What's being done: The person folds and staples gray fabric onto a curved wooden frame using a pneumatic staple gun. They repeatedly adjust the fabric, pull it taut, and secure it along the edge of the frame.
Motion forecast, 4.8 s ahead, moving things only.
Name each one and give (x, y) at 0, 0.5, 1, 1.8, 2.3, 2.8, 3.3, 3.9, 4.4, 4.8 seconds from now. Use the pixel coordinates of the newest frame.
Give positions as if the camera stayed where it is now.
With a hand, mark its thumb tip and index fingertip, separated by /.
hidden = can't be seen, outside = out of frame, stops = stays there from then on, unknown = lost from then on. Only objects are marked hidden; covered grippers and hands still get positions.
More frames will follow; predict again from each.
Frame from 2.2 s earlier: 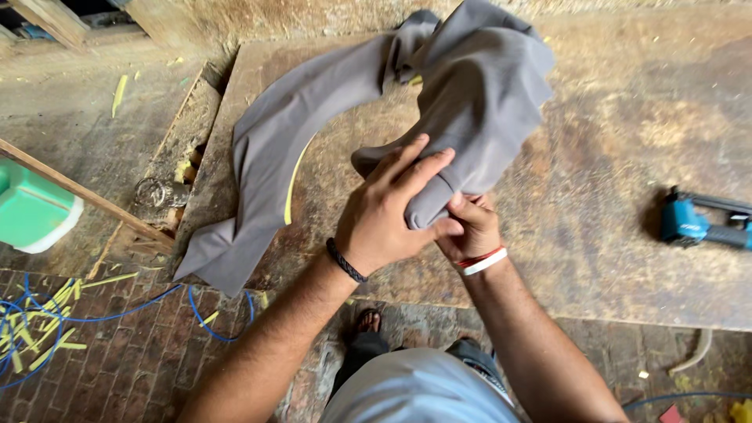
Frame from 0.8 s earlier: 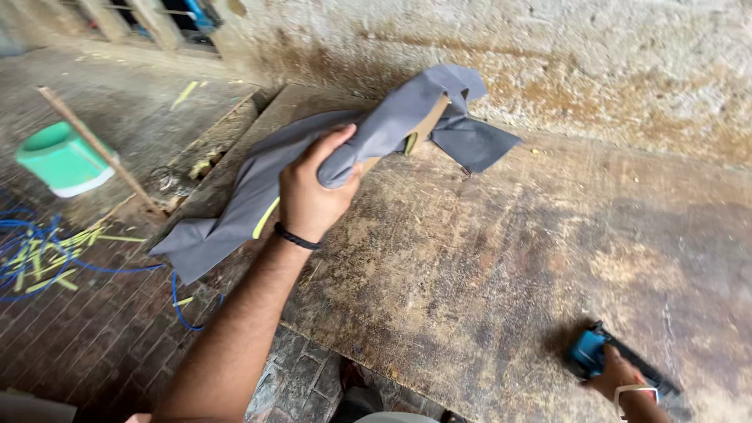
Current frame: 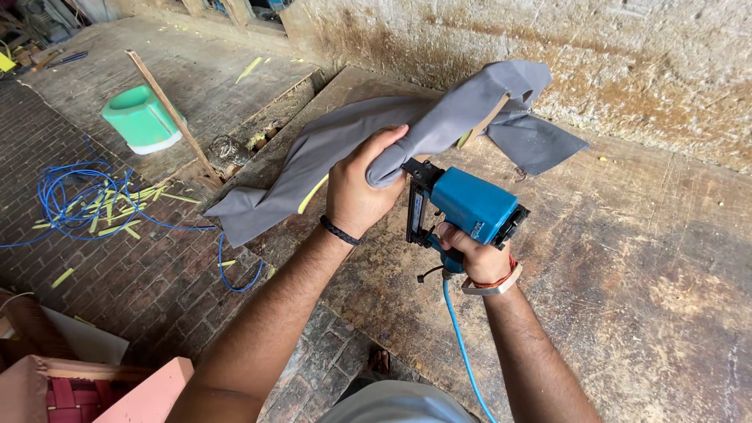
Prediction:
curved wooden frame with gray fabric: (458, 114) (491, 180) (518, 259) (499, 296) (492, 297) (498, 290) (500, 282) (505, 275) stops
blue pneumatic staple gun: (464, 214) (558, 280) (607, 382) stops
left hand: (399, 168)/(400, 127) (428, 257)/(434, 224) (453, 379)/(473, 369) (415, 325)/(424, 295) (400, 313)/(404, 323) (411, 331)/(423, 329) (404, 348)/(425, 328) (425, 326)/(408, 312) (428, 318)/(409, 317) (426, 314)/(418, 316)
right hand: (446, 228)/(445, 222) (541, 293)/(557, 290) (533, 384)/(539, 360) (416, 383)/(440, 345) (420, 371)/(438, 341) (399, 363)/(421, 333) (412, 387)/(443, 347) (410, 371)/(423, 328) (414, 370)/(422, 328) (423, 389)/(437, 343)

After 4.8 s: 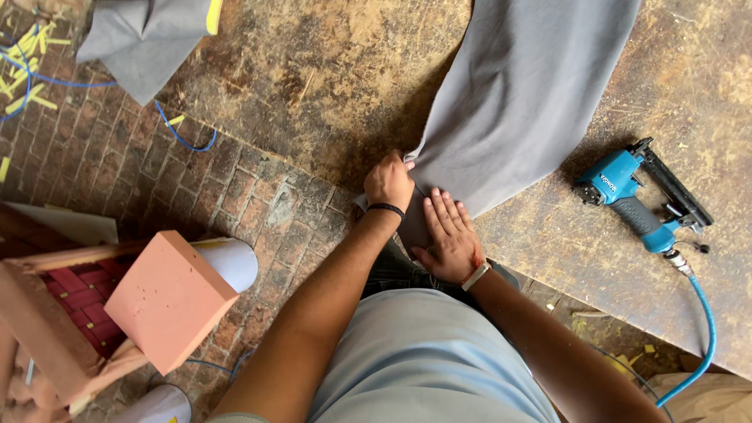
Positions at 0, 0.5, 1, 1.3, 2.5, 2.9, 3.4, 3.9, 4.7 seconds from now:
curved wooden frame with gray fabric: (529, 88) (519, 107) (529, 75) (511, 81) (506, 70) (506, 59) (511, 50) (507, 59) (560, 11)
blue pneumatic staple gun: (635, 196) (635, 196) (635, 196) (635, 196) (635, 196) (633, 186) (477, 203) (479, 207) (642, 254)
left hand: (411, 158)/(400, 162) (426, 164)/(414, 174) (476, 183)/(455, 187) (454, 191)/(445, 194) (436, 179)/(415, 186) (435, 176)/(420, 180) (434, 176)/(420, 182) (434, 176)/(419, 183) (418, 143)/(408, 136)
right hand: (414, 250)/(428, 196) (417, 240)/(467, 204) (408, 219)/(409, 202) (452, 226)/(469, 192) (558, 225)/(635, 200) (580, 210)/(624, 175) (471, 220)/(485, 208) (473, 225)/(488, 214) (536, 188)/(555, 165)

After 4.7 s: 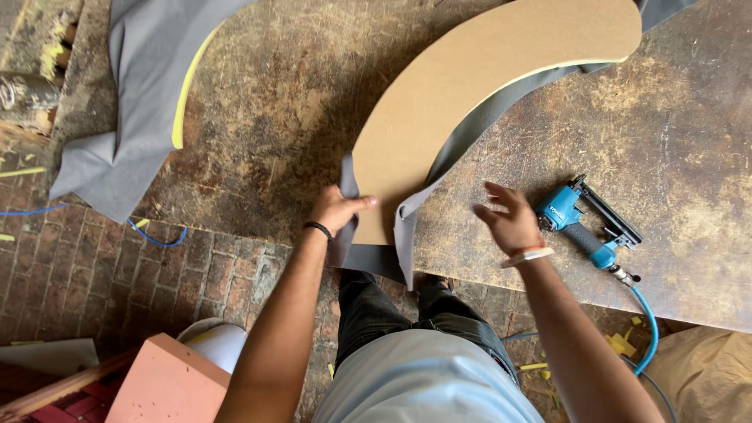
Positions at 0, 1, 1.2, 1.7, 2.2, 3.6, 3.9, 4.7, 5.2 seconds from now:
curved wooden frame with gray fabric: (452, 88) (502, 98) (503, 98) (522, 170) (501, 199) (487, 215) (485, 215) (501, 206) (463, 152)
left hand: (378, 200)/(368, 196) (408, 285)/(423, 258) (416, 281)/(429, 257) (404, 264)/(419, 261) (434, 204)/(428, 198) (408, 240)/(408, 237) (397, 226)/(402, 227) (415, 268)/(443, 248) (397, 228)/(411, 192)
right hand: (478, 213)/(487, 191) (460, 183)/(481, 173) (410, 185)/(424, 143) (549, 216)/(574, 217) (454, 281)/(460, 273) (422, 295)/(425, 289) (425, 302)/(429, 302) (409, 296)/(430, 284) (399, 256)/(411, 238)

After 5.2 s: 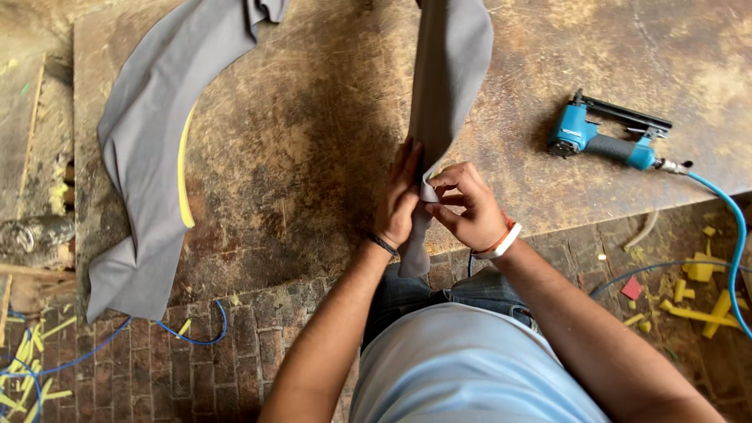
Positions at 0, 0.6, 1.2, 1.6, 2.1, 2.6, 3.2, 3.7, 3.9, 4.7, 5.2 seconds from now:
curved wooden frame with gray fabric: (447, 76) (426, 81) (401, 75) (378, 77) (393, 70) (386, 77) (384, 68) (472, 58) (530, 64) (513, 106) (507, 117)
blue pneumatic staple gun: (603, 135) (603, 135) (603, 135) (603, 135) (616, 122) (481, 160) (439, 182) (596, 107) (620, 121) (625, 127) (625, 127)
left hand: (416, 184)/(414, 142) (417, 198)/(407, 162) (393, 189)/(394, 169) (364, 158)/(349, 133) (393, 169)/(355, 135) (384, 168)/(359, 151) (384, 171)/(344, 140) (460, 196)/(426, 135) (495, 213)/(478, 157) (428, 181)/(444, 156) (439, 175)/(439, 177)
right hand: (429, 210)/(433, 185) (421, 195)/(423, 184) (403, 182)/(395, 179) (390, 170)/(380, 166) (529, 147)/(554, 110) (499, 179)/(479, 147) (448, 192)/(434, 164) (581, 124)/(585, 87) (607, 145)/(608, 106) (450, 208)/(460, 173) (431, 204)/(450, 174)

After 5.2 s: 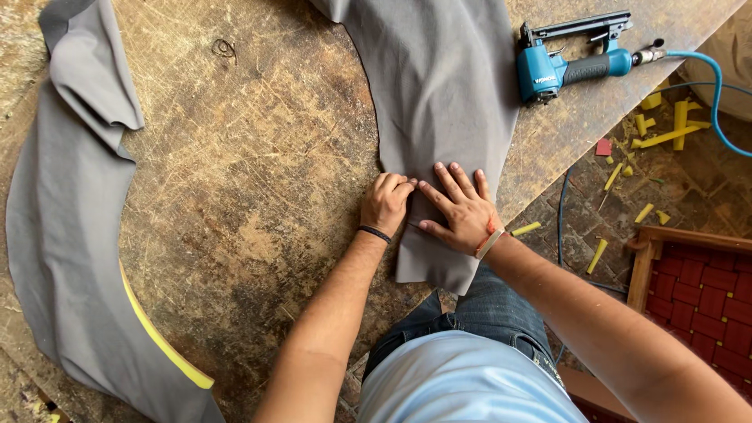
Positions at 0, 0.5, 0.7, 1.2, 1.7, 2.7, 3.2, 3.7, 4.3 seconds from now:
curved wooden frame with gray fabric: (444, 94) (438, 81) (439, 70) (459, 28) (468, 8) (476, 9) outside outside outside
blue pneumatic staple gun: (569, 61) (569, 61) (569, 61) (569, 61) (569, 61) (569, 61) (569, 61) (569, 61) (528, 109)
left hand: (409, 184)/(410, 185) (419, 209)/(407, 197) (403, 177)/(409, 185) (435, 150)/(437, 147) (423, 139)/(412, 131) (460, 121)/(459, 133) (467, 125)/(458, 139) (483, 132)/(477, 144) (472, 129)/(467, 143)
right hand: (423, 224)/(423, 182) (428, 235)/(421, 183) (435, 234)/(435, 169) (508, 215)/(487, 142) (531, 197)/(484, 135) (504, 96)/(463, 123) (477, 118)/(460, 125) (569, 87)/(563, 32) (560, 117)/(576, 104)

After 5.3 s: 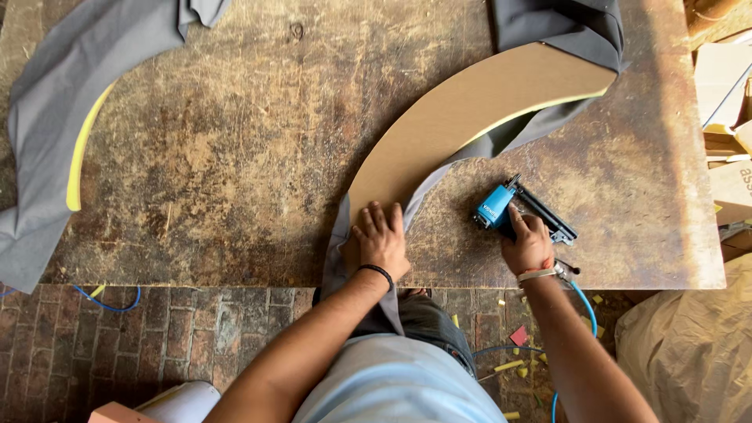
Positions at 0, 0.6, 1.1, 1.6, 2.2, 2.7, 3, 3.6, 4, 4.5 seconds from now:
curved wooden frame with gray fabric: (464, 118) (405, 143) (342, 160) (320, 133) (309, 151) (319, 165) (318, 163) (322, 161) stops
blue pneumatic staple gun: (513, 211) (520, 234) stops
left hand: (399, 253)/(392, 203) (329, 234)/(345, 225) (297, 247)/(305, 224) (297, 185)/(302, 182) (273, 187)/(277, 180) (294, 203)/(291, 187) (280, 183)/(262, 161) (309, 223)/(311, 219) (306, 223)/(312, 218) (301, 219)/(297, 220)
right hand: (499, 231)/(506, 200) (387, 237)/(404, 228) (363, 241)/(396, 230) (342, 243)/(341, 238) (362, 192)/(368, 192) (361, 230)/(369, 219) (366, 234)/(385, 221) (351, 255)/(361, 233) (360, 259)/(364, 253) (365, 261)/(368, 255)

